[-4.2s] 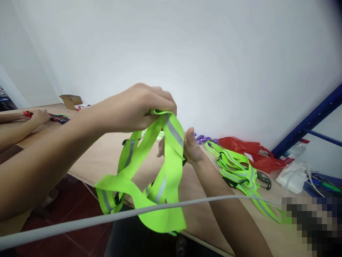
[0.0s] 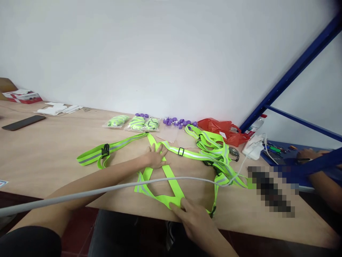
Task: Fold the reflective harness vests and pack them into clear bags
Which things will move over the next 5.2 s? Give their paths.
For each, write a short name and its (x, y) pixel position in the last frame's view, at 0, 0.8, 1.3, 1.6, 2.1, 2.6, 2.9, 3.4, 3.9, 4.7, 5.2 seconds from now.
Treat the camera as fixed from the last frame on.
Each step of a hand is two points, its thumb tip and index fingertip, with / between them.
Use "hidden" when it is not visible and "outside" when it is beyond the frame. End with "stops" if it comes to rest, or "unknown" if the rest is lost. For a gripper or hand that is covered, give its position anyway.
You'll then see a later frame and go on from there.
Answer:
left hand: (172, 163)/(168, 149) (133, 208)/(130, 207) (136, 216)/(141, 193) (114, 169)/(109, 162) (105, 168)/(98, 169) (83, 174)/(74, 166) (136, 157)/(137, 151) (169, 157)/(167, 153) (172, 141)/(170, 136) (211, 247)/(216, 209) (216, 249)/(215, 216)
right hand: (186, 215)/(169, 204) (179, 214)/(169, 202) (178, 183)/(174, 185) (219, 175)/(216, 166) (232, 187)/(232, 184) (220, 173)/(221, 175) (213, 174)/(221, 173) (226, 176)/(222, 169) (244, 176)/(236, 169) (205, 184)/(194, 171) (191, 187)/(179, 173)

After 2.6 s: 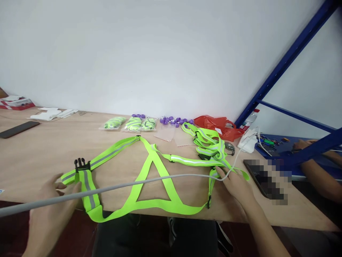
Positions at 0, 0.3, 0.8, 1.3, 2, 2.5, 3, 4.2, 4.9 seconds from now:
neon green reflective harness vest: (153, 168) (154, 167) (157, 171) (158, 168) (154, 167) (157, 170) (164, 170) (170, 174) (173, 173)
left hand: (81, 177)/(71, 170) (133, 156)/(134, 151) (166, 155)/(165, 151) (169, 140)/(167, 134) (211, 238)/(214, 202) (215, 239)/(213, 208) (225, 243)/(228, 218) unknown
right hand: (217, 167)/(218, 169) (210, 168)/(218, 168) (222, 170)/(218, 164) (239, 168)/(232, 162) (202, 178)/(191, 167) (189, 182)/(177, 169) (194, 180)/(184, 169) (168, 209)/(161, 195) (166, 212)/(164, 193)

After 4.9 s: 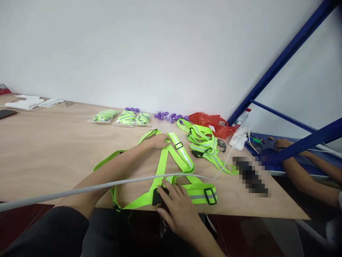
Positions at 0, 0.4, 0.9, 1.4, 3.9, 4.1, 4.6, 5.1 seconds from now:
neon green reflective harness vest: (166, 170) (162, 169) (162, 168) (162, 167) (155, 170) (157, 168) (156, 168) (156, 172)
left hand: (171, 146)/(171, 142) (143, 137)/(146, 133) (125, 163)/(122, 158) (116, 169)/(120, 159) (130, 192)/(138, 180) (172, 223)/(181, 204) (211, 231)/(214, 203) outside
right hand: (156, 209)/(156, 189) (162, 203)/(163, 189) (160, 203)/(160, 194) (160, 196)/(160, 187) (223, 164)/(227, 165) (210, 164)/(213, 164) (174, 174)/(175, 174) (165, 194)/(163, 191)

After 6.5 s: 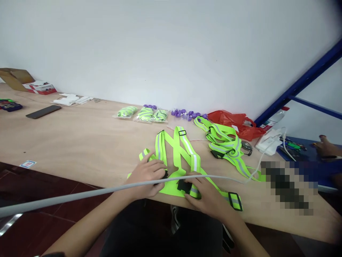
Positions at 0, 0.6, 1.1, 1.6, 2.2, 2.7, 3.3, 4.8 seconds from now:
left hand: (164, 178)/(162, 181) (165, 193)/(166, 191) (152, 193)/(155, 188) (162, 190)/(171, 179) (168, 191)/(174, 183) (169, 190)/(173, 185) (169, 189)/(171, 183) (137, 181)/(140, 168)
right hand: (188, 193)/(183, 182) (192, 199)/(189, 176) (194, 199)/(189, 180) (194, 198)/(191, 176) (194, 196)/(189, 178) (193, 192)/(191, 174) (191, 193)/(190, 175) (240, 210)/(222, 185)

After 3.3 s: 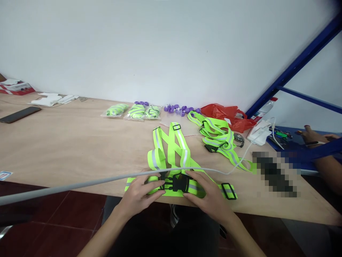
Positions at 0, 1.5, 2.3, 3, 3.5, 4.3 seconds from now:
left hand: (162, 189)/(165, 182) (130, 183)/(133, 169) (134, 173)/(138, 166) (126, 182)/(134, 166) (125, 178)/(131, 169) (125, 184)/(132, 173)
right hand: (186, 190)/(184, 172) (234, 202)/(216, 179) (232, 189)/(222, 175) (222, 194)/(220, 185) (223, 196)/(220, 186) (219, 199)/(213, 185)

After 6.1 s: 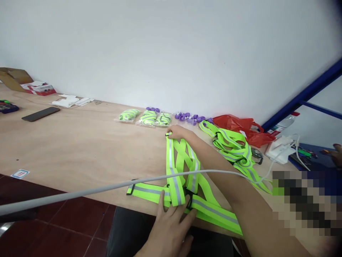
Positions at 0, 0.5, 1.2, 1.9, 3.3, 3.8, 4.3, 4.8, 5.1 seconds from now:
neon green reflective harness vest: (183, 182) (183, 180) (183, 180) (183, 181) (183, 174) stops
left hand: (194, 238)/(197, 210) (195, 237)/(194, 202) (194, 234)/(195, 202) (195, 233)/(194, 201) (194, 234)/(194, 203) (192, 231)/(194, 202) (191, 231)/(194, 202) (189, 225)/(195, 202) (189, 224)/(196, 203)
right hand: (169, 138)/(167, 135) (172, 133)/(168, 128) (170, 132)/(167, 123) (166, 140)/(172, 140) (170, 123)/(171, 122) (168, 136)/(170, 133) (171, 132)/(169, 130) unknown

